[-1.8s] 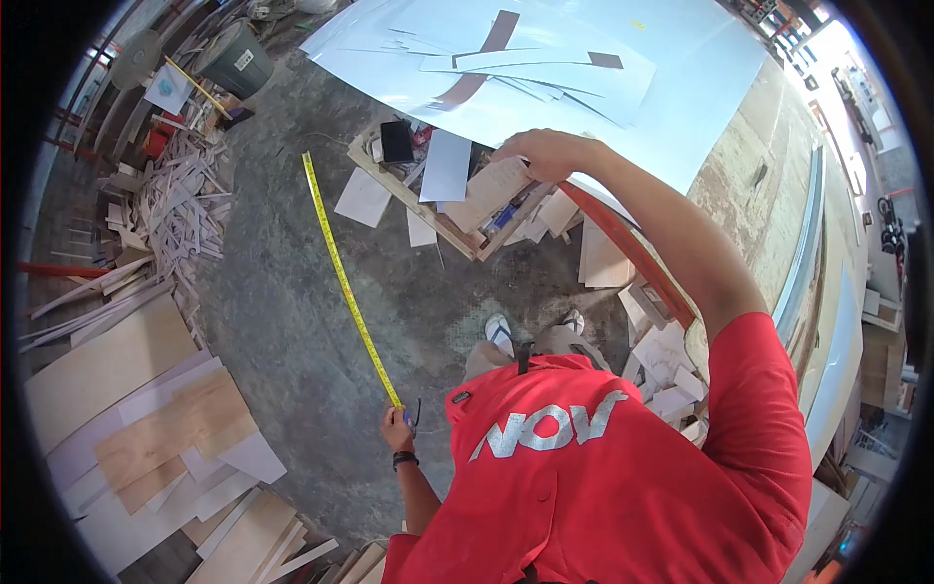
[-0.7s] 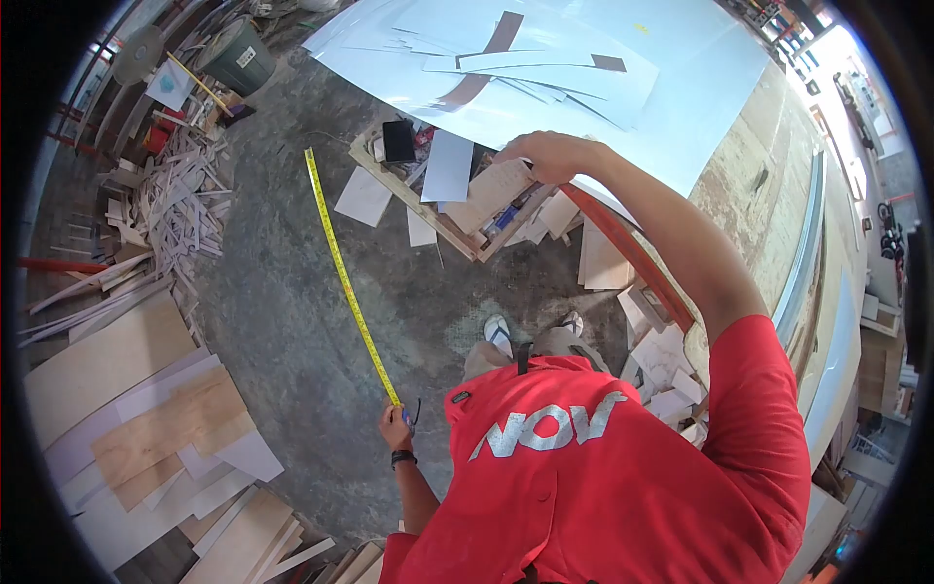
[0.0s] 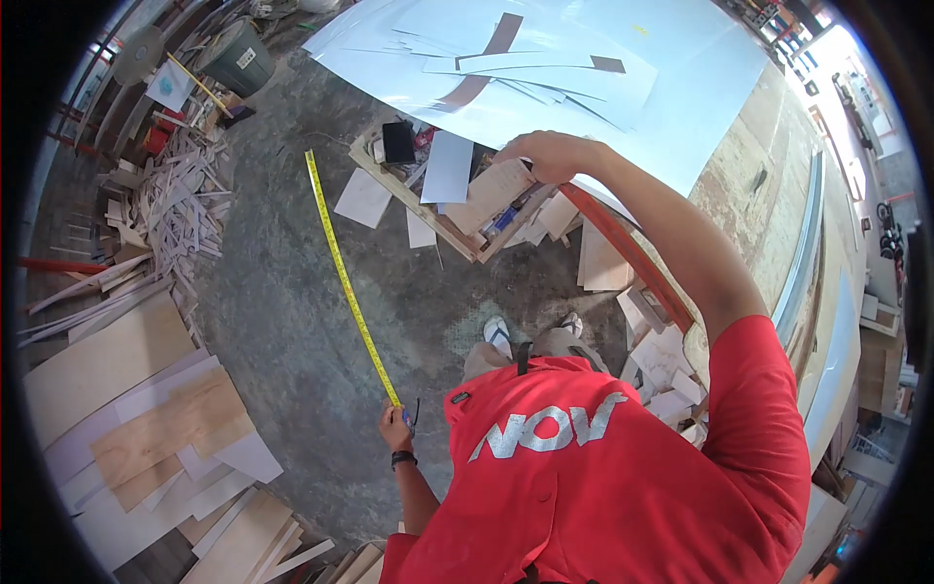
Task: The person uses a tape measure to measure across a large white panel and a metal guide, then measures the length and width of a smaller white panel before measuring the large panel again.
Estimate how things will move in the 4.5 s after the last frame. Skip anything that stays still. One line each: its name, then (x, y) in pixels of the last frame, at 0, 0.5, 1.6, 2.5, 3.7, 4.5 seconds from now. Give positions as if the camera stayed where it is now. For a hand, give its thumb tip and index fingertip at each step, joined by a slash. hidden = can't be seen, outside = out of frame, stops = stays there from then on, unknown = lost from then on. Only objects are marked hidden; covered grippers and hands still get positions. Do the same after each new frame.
yellow tape measure: (350, 299) (352, 298) (352, 299) (353, 297) (350, 287) (545, 107)
left hand: (397, 408)/(402, 407) (397, 406)/(401, 406) (398, 408)/(402, 406) (397, 408)/(401, 405) (394, 402)/(398, 400) (459, 287)/(460, 290)
right hand: (542, 169)/(502, 162) (542, 171)/(501, 163) (541, 170)/(501, 163) (540, 172)/(497, 163) (537, 178)/(492, 168) (657, 343)/(659, 318)

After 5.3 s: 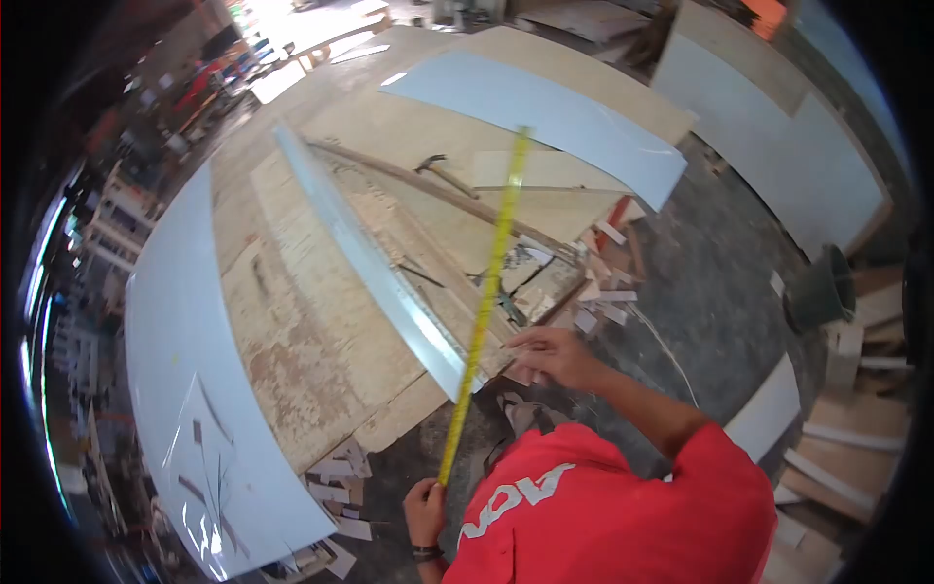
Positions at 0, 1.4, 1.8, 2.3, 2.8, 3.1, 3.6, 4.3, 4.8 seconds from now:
yellow tape measure: (480, 328) (599, 223) (615, 209) (652, 237) stops
narrow white laminate panel: (547, 114) (570, 126) (574, 125) (588, 146) stops
left hand: (434, 485)/(436, 486) (601, 346)/(600, 353) (600, 317)/(596, 324) (604, 293)/(596, 298) (602, 289)/(595, 295) (598, 296)/(589, 303) (599, 298)/(590, 305) (601, 296)/(593, 303) (606, 292)/(597, 299)
right hand: (523, 360)/(511, 349) (651, 192)/(665, 198) (662, 196)/(666, 200) (655, 230)/(655, 232) (656, 232)/(655, 234) (657, 231)/(657, 234) stops

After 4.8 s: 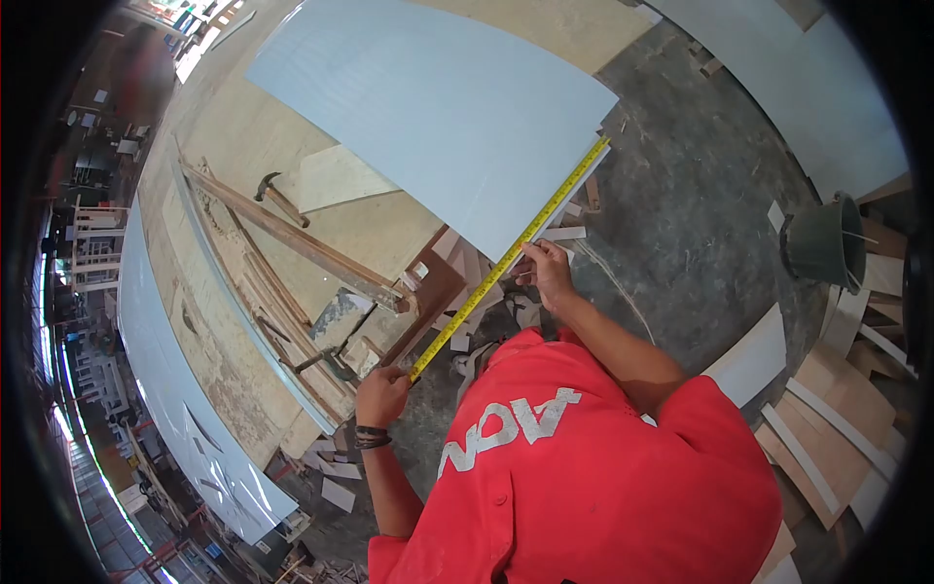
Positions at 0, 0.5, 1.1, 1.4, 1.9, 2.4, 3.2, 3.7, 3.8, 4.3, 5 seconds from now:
yellow tape measure: (504, 264) (499, 266) (501, 267) (501, 266) (500, 268) (501, 265) (459, 233) (459, 232) (463, 231) (461, 229) (479, 265)
narrow white laminate panel: (441, 114) (441, 117) (440, 119) (441, 118) (439, 115) (439, 113) (419, 71) (421, 69) (421, 68) (445, 63) (442, 106)
left hand: (405, 378)/(404, 378) (399, 381)/(399, 383) (400, 382)/(399, 383) (401, 382)/(400, 382) (402, 383)/(401, 383) (401, 381)/(400, 381) (400, 392)/(402, 390) (404, 396)/(406, 393) (404, 394)/(405, 391) (408, 394)/(412, 389) (391, 400)/(390, 400)
right hand: (525, 244)/(522, 249) (525, 243)/(521, 249) (520, 244)/(521, 253) (520, 244)/(520, 251) (519, 244)/(520, 251) (525, 241)/(522, 247) (567, 174)/(567, 173) (556, 156)/(562, 157) (547, 143)/(547, 141) (596, 132)/(592, 134) (536, 219)/(534, 225)

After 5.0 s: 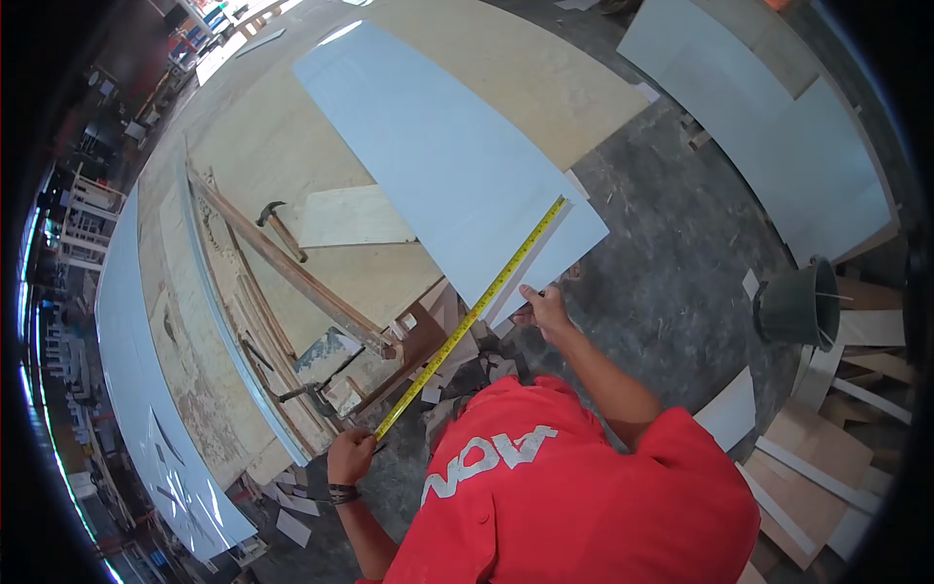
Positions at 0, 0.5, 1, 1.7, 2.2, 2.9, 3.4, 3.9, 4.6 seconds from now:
yellow tape measure: (467, 323) (477, 307) (487, 313) (490, 318) (472, 301) (358, 323) (303, 444) (361, 480) (511, 338)
narrow white laminate panel: (450, 168) (456, 170) (461, 177) (456, 181) (435, 157) (418, 151) stops
left hand: (373, 439)/(371, 439) (368, 407)/(366, 407) (368, 400)/(367, 401) (369, 404)/(369, 403) (375, 406)/(374, 405) (348, 483)/(354, 483) (352, 565)/(357, 563) (342, 557)/(343, 551) (416, 429)/(416, 426)
right hand: (523, 285)/(520, 290) (526, 297)/(525, 301) (531, 299)/(528, 301) (528, 305)/(527, 302) (532, 298)/(532, 293) (494, 349)/(505, 363) (308, 539)/(313, 532) (354, 483)/(358, 485) (533, 309)/(532, 319)

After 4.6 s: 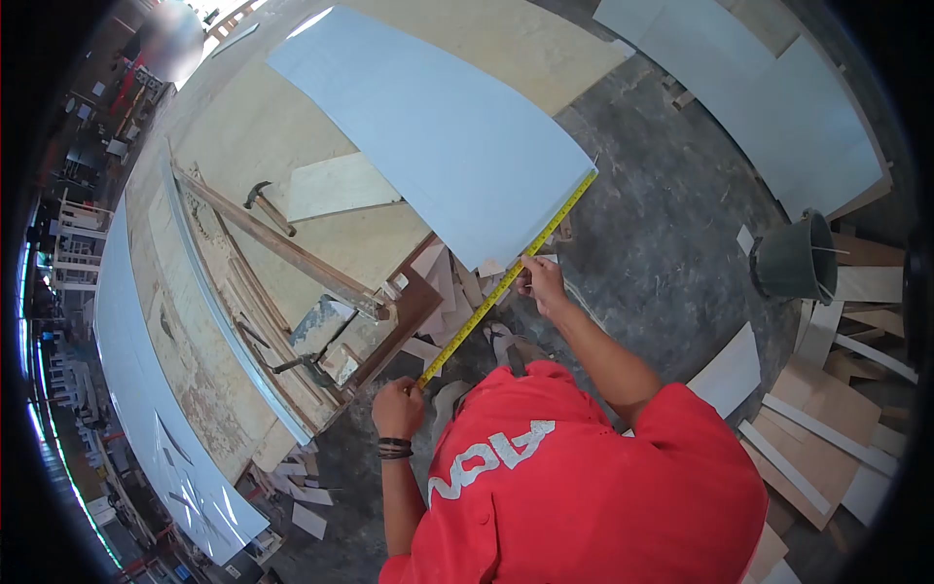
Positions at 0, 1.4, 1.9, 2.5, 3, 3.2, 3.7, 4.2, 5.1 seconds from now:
narrow white laminate panel: (442, 134) (451, 142) (456, 143) stops
left hand: (414, 387)/(414, 385) (406, 369)/(406, 368) stops
right hand: (523, 256)/(523, 266) (523, 246)/(524, 252) (524, 244)/(525, 249) stops

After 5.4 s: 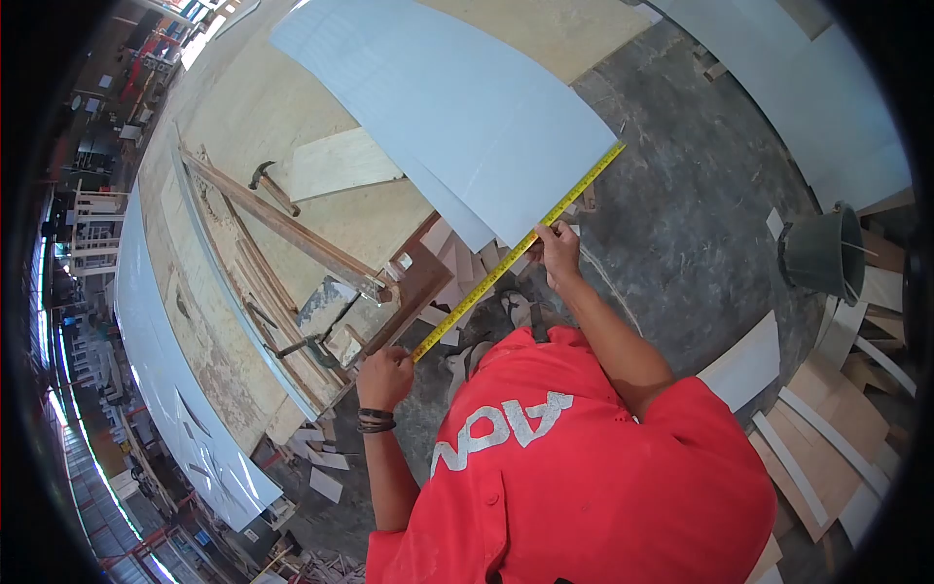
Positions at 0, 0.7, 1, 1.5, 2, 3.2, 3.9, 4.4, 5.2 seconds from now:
yellow tape measure: (514, 254) (513, 255) (513, 255) (514, 254) (514, 254) (510, 264) (421, 327) (299, 493) (331, 579)
narrow white laminate panel: (466, 114) (464, 115) (465, 115) (465, 115) (466, 115) (454, 116) (370, 125) (370, 125) hidden
left hand: (405, 358)/(406, 358) (405, 358)/(406, 357) (405, 358)/(406, 358) (406, 359)/(406, 358) (406, 357)/(406, 358) (409, 361)/(410, 360) (405, 424)/(413, 415) (384, 541)/(386, 534) outside/(385, 583)
right hand: (539, 224)/(539, 228) (538, 225)/(538, 228) (538, 224)/(539, 228) (538, 225)/(539, 229) (537, 225)/(538, 229) (539, 226)/(540, 224) (534, 221)/(518, 239) (399, 430)/(405, 425) (279, 524)/(261, 524)

